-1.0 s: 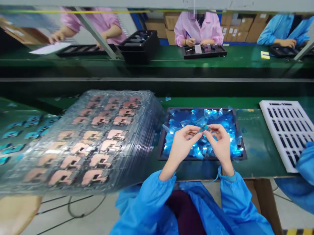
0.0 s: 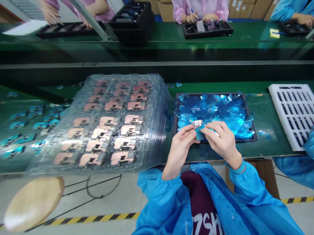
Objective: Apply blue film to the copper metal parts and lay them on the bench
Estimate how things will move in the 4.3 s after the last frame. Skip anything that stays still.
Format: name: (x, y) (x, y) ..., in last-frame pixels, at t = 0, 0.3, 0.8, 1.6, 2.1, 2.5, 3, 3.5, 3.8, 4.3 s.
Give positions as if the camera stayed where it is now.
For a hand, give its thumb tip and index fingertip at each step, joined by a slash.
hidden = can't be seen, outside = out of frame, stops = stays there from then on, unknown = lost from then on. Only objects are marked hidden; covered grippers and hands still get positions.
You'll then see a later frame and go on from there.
copper metal part with blue film: (198, 127) (188, 124) (160, 147) (106, 120) hidden hidden hidden hidden hidden hidden
copper metal part with blue film: hidden hidden hidden hidden hidden (182, 77) (234, 101) (223, 119) (214, 121) (200, 122)
left hand: (197, 131)/(194, 126) (187, 124)/(185, 120) (152, 143)/(158, 143) (110, 116)/(112, 117) (179, 78)/(179, 79) (197, 83)/(192, 79) (233, 106)/(231, 103) (222, 124)/(219, 120) (215, 127)/(211, 121) (199, 125)/(197, 120)
right hand: (206, 131)/(200, 132) (208, 139)/(201, 141) (224, 115)/(222, 114) (233, 112)/(233, 103) (221, 115)/(219, 110) (224, 125)/(219, 119) (234, 106)/(237, 100) (229, 117)/(225, 119) (219, 120)/(216, 117) (211, 132)/(204, 133)

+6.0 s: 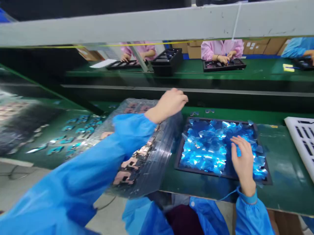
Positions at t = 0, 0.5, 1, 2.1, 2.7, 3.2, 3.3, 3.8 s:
copper metal part with blue film: (210, 112) (218, 109) (236, 147) (206, 149) (106, 115) hidden hidden hidden
left hand: (183, 105)/(185, 106) (218, 111)/(216, 110) (230, 149)/(229, 146) (205, 144)/(204, 139) (131, 113)/(136, 111) (144, 104)/(150, 105) (160, 98)/(166, 98) (217, 113)/(215, 113)
right hand: (234, 145)/(231, 141) (237, 157)/(232, 151) (231, 146)/(231, 145) (220, 163)/(214, 162) (240, 146)/(240, 145) (242, 144)/(241, 138) (240, 144)/(239, 138) (241, 157)/(237, 148)

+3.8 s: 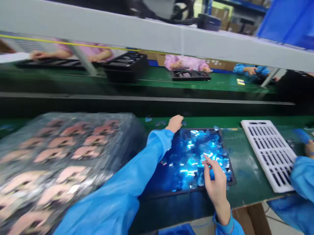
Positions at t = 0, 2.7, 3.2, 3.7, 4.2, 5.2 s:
copper metal part with blue film: (184, 123) hidden hidden (145, 187) (149, 183) (131, 206)

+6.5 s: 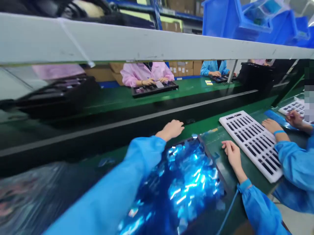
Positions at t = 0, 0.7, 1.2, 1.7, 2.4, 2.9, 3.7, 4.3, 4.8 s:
copper metal part with blue film: (190, 121) (192, 153) outside outside outside outside outside outside hidden
left hand: (187, 127)/(186, 126) (198, 159)/(195, 153) unknown
right hand: (225, 139)/(221, 142) (228, 151)/(222, 144) outside/(159, 233) outside/(135, 233) outside outside (190, 167)/(191, 160) (188, 187)/(187, 173) (218, 161)/(216, 156)

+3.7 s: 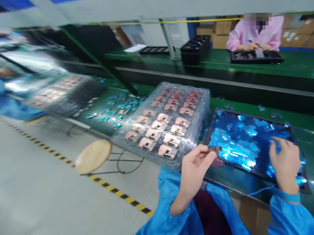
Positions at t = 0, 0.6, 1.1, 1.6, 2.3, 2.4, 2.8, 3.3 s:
copper metal part with blue film: (216, 156) (183, 87) hidden hidden (179, 90) stops
copper metal part with blue film: hidden hidden hidden (285, 116) (298, 131) (293, 139) (248, 149) (235, 148)
left hand: (214, 148)/(210, 153) (183, 85)/(183, 86) (202, 74)/(194, 77) (281, 120)/(279, 117) (298, 141)/(288, 132) (295, 149)/(284, 140) (247, 149)/(246, 149) (239, 153)/(236, 146)
right hand: (272, 143)/(271, 139) (273, 152)/(271, 144) outside outside/(306, 146) outside (311, 155)/(310, 143) (252, 153)/(246, 149) (244, 149)/(240, 142)

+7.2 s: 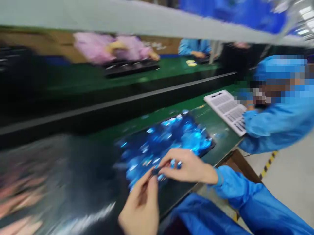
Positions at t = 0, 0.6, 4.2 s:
copper metal part with blue film: (156, 172) (131, 200) hidden
right hand: (154, 177)/(155, 171) (138, 188)/(132, 192) (170, 115)/(167, 111)

